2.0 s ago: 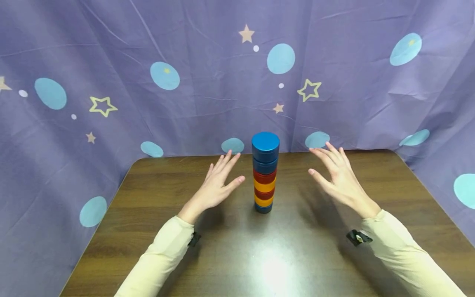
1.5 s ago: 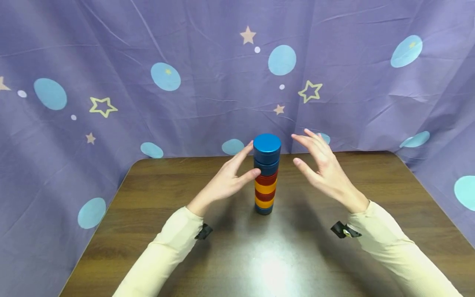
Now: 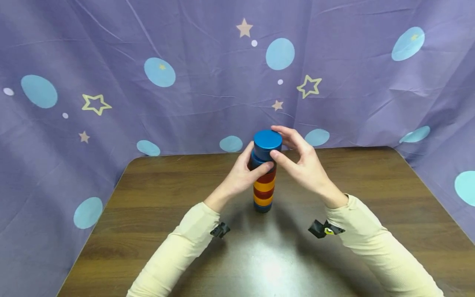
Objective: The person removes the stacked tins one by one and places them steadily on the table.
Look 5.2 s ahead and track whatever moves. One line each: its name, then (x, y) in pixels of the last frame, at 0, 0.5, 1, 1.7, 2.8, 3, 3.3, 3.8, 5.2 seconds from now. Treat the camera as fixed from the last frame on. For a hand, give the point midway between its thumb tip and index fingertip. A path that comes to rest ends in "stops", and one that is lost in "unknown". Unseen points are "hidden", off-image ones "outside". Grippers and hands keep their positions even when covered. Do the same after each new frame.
blue round tin: (267, 144) (279, 144) (292, 144) (297, 161) (286, 184) (282, 183) (278, 178) stops
left hand: (265, 150) (265, 152) (265, 153) (266, 153) (266, 153) (265, 154) (265, 154) (265, 155) (267, 168)
right hand: (267, 140) (279, 140) (292, 142) (294, 158) (283, 182) (278, 180) (271, 177) (269, 176) (275, 164)

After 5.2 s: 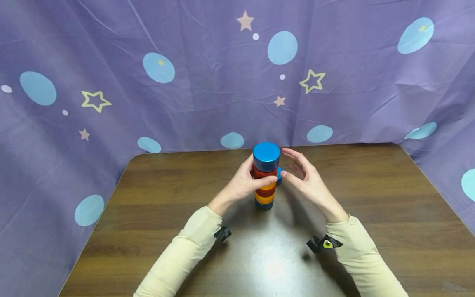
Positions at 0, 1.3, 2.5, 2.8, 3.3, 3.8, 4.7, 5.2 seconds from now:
blue round tin: (266, 156) (267, 156) (286, 151) (290, 152) (294, 157) (298, 160) (299, 170) (295, 174)
right hand: (277, 161) (262, 152) (282, 147) (287, 147) (290, 154) (293, 158) (294, 167) (290, 172)

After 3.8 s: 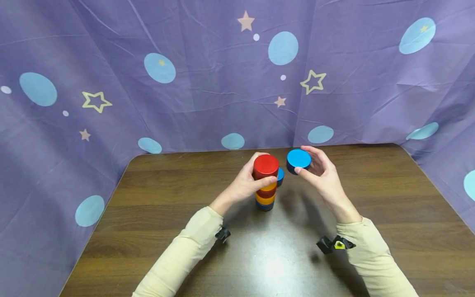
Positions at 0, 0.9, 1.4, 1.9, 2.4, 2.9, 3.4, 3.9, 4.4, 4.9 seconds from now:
blue round tin: (298, 161) (299, 171) (296, 174) stops
right hand: (294, 158) (295, 168) (291, 173) (289, 175) (288, 172) (288, 172) (298, 172) (297, 171) (293, 172) (270, 165)

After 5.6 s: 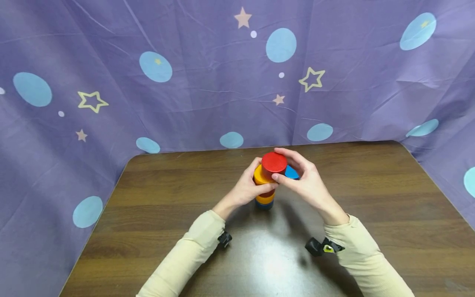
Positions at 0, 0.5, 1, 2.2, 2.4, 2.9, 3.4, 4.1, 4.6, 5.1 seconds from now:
red round tin: (274, 166) (299, 159) (302, 165) (313, 170) (314, 170) (312, 171) stops
right hand: (270, 162) (294, 156) (297, 161) (307, 167) (309, 168) (307, 169) (306, 171) (306, 171) (312, 166) (314, 164)

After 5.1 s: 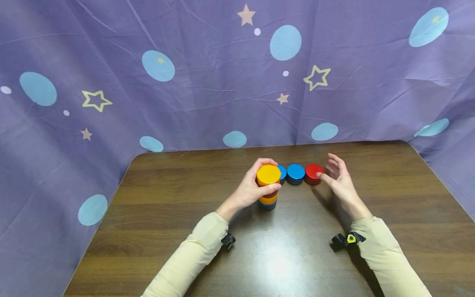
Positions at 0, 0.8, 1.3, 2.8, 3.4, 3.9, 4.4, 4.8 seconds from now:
yellow round tin: (269, 177) (269, 177) (269, 177) (269, 177) (276, 176) (293, 174) (307, 177) (316, 176)
left hand: (272, 175) (272, 175) (272, 181) (266, 183) stops
right hand: (318, 164) (313, 171) (302, 173) (266, 175) (273, 175) (290, 173) (305, 174) (313, 174)

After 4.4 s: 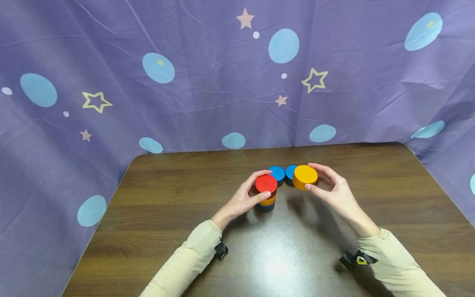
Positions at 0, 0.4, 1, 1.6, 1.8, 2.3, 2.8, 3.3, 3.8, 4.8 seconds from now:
yellow round tin: (305, 177) (314, 177) (326, 177) (334, 177) (334, 177) (332, 176) stops
right hand: (303, 175) (311, 175) (322, 175) (330, 176) (331, 175) (329, 174) (328, 173) stops

